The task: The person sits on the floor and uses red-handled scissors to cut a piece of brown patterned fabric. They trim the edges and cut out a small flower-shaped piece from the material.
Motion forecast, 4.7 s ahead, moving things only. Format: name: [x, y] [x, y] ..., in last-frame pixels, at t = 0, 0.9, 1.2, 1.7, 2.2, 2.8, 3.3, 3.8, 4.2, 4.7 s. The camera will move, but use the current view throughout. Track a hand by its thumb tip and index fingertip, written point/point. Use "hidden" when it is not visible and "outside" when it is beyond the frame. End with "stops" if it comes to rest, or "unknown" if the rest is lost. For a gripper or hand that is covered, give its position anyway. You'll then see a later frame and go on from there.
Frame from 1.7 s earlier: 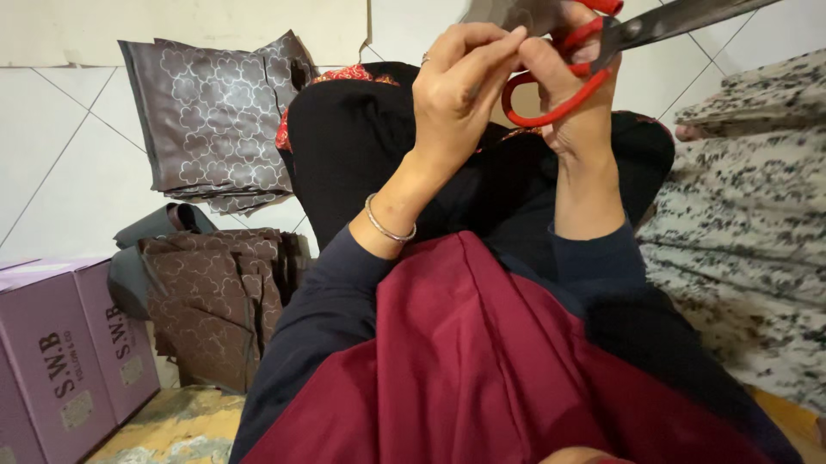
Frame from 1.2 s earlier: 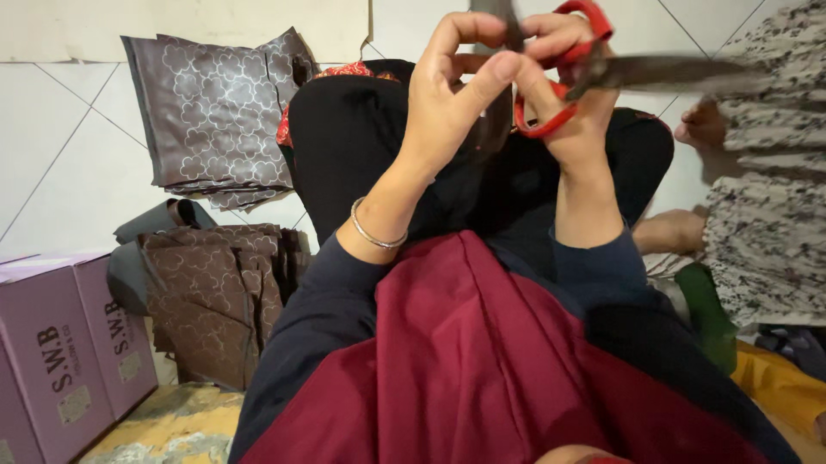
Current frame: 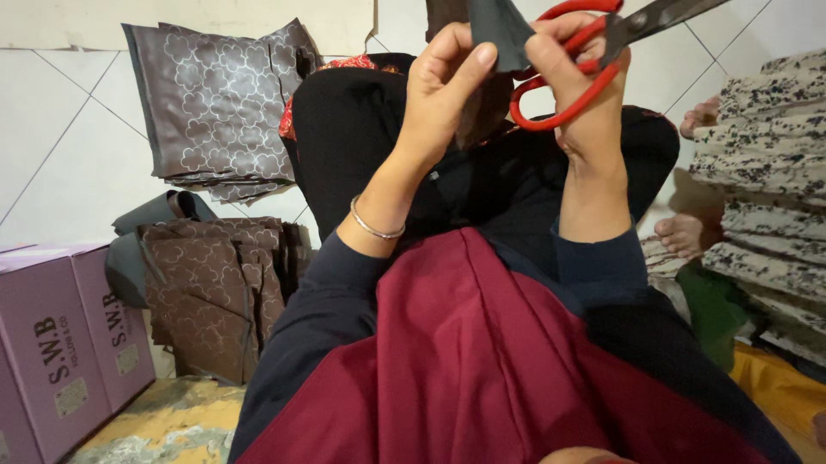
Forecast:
red-handled scissors: [614, 34] [594, 13] [600, 31] [605, 52] [571, 61] [662, 69] [659, 61] [563, 129] [533, 152] [529, 149]
brown flower-patterned fabric piece: [490, 39] [465, 27] [460, 25] [458, 33] [482, 37] [524, 44] [442, 56] [397, 55] [438, 42] [447, 60]
right hand: [533, 50]/[535, 35] [554, 4]/[546, 4] [546, 29]/[537, 27] [561, 38]/[544, 36] [583, 38]/[522, 63] [567, 65]/[591, 37] [561, 75]/[567, 46] [521, 170]/[522, 153] [502, 184]/[513, 180] [501, 178]/[507, 183]

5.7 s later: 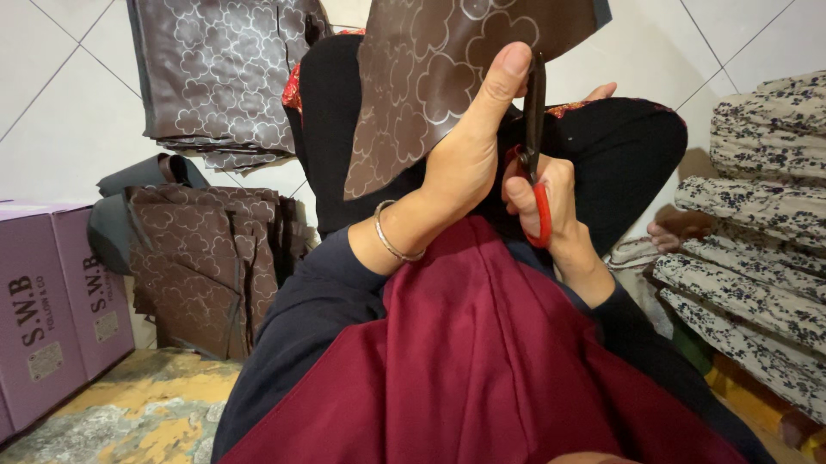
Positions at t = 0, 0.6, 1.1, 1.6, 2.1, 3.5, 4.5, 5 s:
red-handled scissors: [532, 152] [544, 149] [548, 150] [551, 149] [562, 150] [554, 127] [546, 126] [539, 123]
left hand: [509, 61]/[540, 79] [525, 69]/[552, 83] [531, 74]/[553, 81] [527, 82]/[549, 87] [526, 87]/[544, 83] [536, 64]/[547, 129] [531, 85]/[560, 134] [506, 72]/[535, 110]
right hand: [513, 184]/[510, 191] [520, 178]/[519, 184] [523, 177]/[521, 183] [523, 177]/[532, 180] [535, 181]/[549, 177] [545, 169]/[513, 161] [532, 162]/[511, 141] [524, 169]/[492, 144]

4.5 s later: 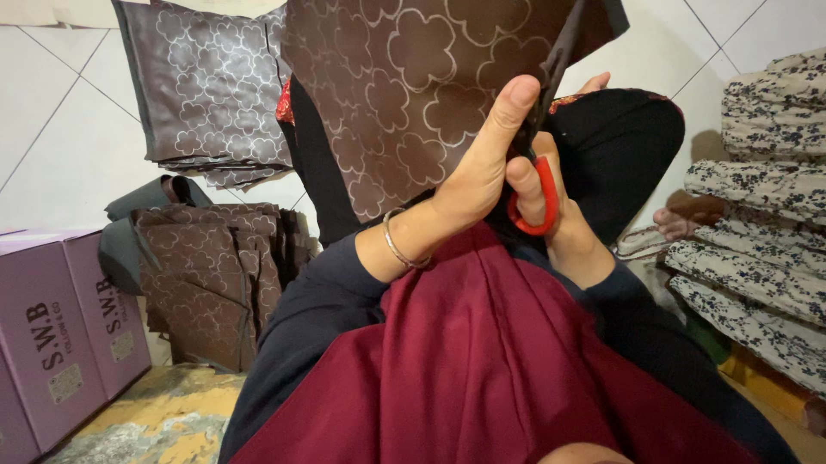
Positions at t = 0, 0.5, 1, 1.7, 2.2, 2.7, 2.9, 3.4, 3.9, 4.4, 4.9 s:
red-handled scissors: [532, 126] [524, 124] [528, 119] [532, 121] [534, 123] [538, 131] hidden hidden hidden hidden [552, 131]
brown flower-patterned fabric piece: [426, 75] [428, 66] [417, 70] [421, 74] [426, 75] [436, 76] [443, 72] [449, 69] [458, 72] stops
left hand: [513, 88]/[547, 133] [487, 77]/[519, 112] [504, 96]/[523, 94] [502, 104]/[530, 124] [508, 105]/[538, 128] [512, 114]/[529, 98] [509, 98]/[524, 125] [519, 87]/[530, 118] [529, 87]/[534, 119] [529, 96]/[538, 113] [527, 90]/[531, 115]
right hand: [519, 164]/[500, 143] [511, 172]/[481, 147] [518, 156]/[489, 137] [522, 161]/[495, 118] [529, 176]/[491, 147] [543, 171]/[505, 138] unknown

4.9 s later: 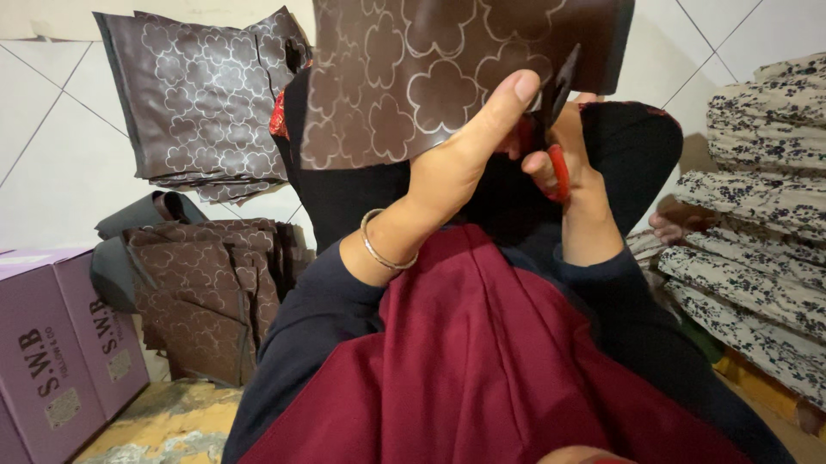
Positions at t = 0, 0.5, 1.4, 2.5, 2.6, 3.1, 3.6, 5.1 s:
red-handled scissors: [547, 126] [550, 132] [547, 134] [617, 116] [646, 112] [584, 173] [588, 182] [577, 163]
brown flower-patterned fabric piece: [449, 64] [455, 67] [454, 66] [391, 54] [392, 51] [433, 65] [438, 67] [437, 54]
left hand: [521, 86]/[526, 111] [528, 89]/[525, 106] [525, 81]/[523, 80] [475, 55]/[464, 29] [477, 55]/[464, 30] [505, 78]/[498, 68] [516, 89]/[512, 71] [518, 71]/[512, 54]
right hand: [536, 169]/[512, 132] [536, 172]/[524, 157] [534, 172]/[524, 165] [581, 157]/[588, 119] [602, 149]/[607, 127] [567, 205]/[567, 211] [579, 209]/[570, 223] [563, 183]/[566, 209]

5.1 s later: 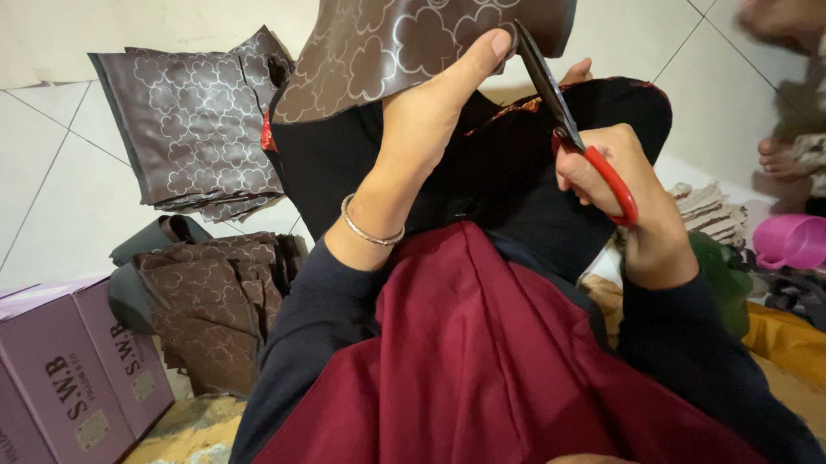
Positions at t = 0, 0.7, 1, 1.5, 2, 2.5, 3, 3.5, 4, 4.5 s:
red-handled scissors: [569, 134] [546, 22] [495, 17] [522, 32] stops
brown flower-patterned fabric piece: [416, 41] outside outside outside outside [459, 45] [447, 87] [457, 81] [473, 89] [494, 98]
small orange and pink scissors: hidden hidden hidden hidden hidden [633, 130] [537, 148] [570, 187] [591, 189] [596, 193]
left hand: [497, 48]/[491, 32] outside outside outside [373, 11]/outside [507, 71]/[504, 49] [529, 94]/[572, 94] [525, 108]/[518, 90] [535, 139]/[524, 111] [549, 158]/[532, 111]
right hand: [561, 158]/[569, 186] [498, 63]/[540, 67] [455, 61]/[494, 30] unknown

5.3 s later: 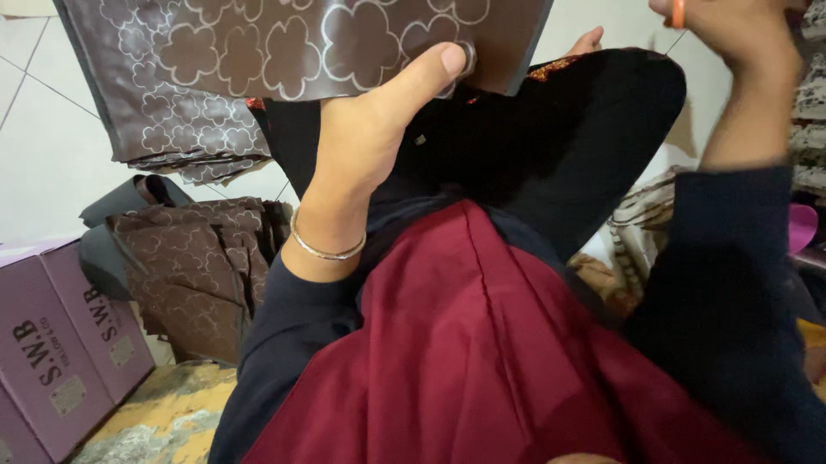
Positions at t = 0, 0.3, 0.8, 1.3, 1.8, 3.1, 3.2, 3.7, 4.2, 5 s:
red-handled scissors: outside outside outside outside outside [593, 171] [599, 176] stops
brown flower-patterned fabric piece: [355, 41] [412, 28] [385, 6] [379, 10] [378, 14] [412, 41] [406, 41] [422, 48] [430, 51] [440, 50]
small orange and pink scissors: [676, 13] outside outside outside hidden hidden hidden hidden hidden hidden
left hand: [452, 59]/[438, 40] [441, 57]/[429, 13] [432, 41]/[422, 15] [432, 35]/[423, 7] [459, 35]/[464, 9] [479, 87]/[462, 70] [477, 87]/[460, 73] [481, 100]/[457, 58] [491, 102]/[466, 64] [494, 107]/[467, 59]

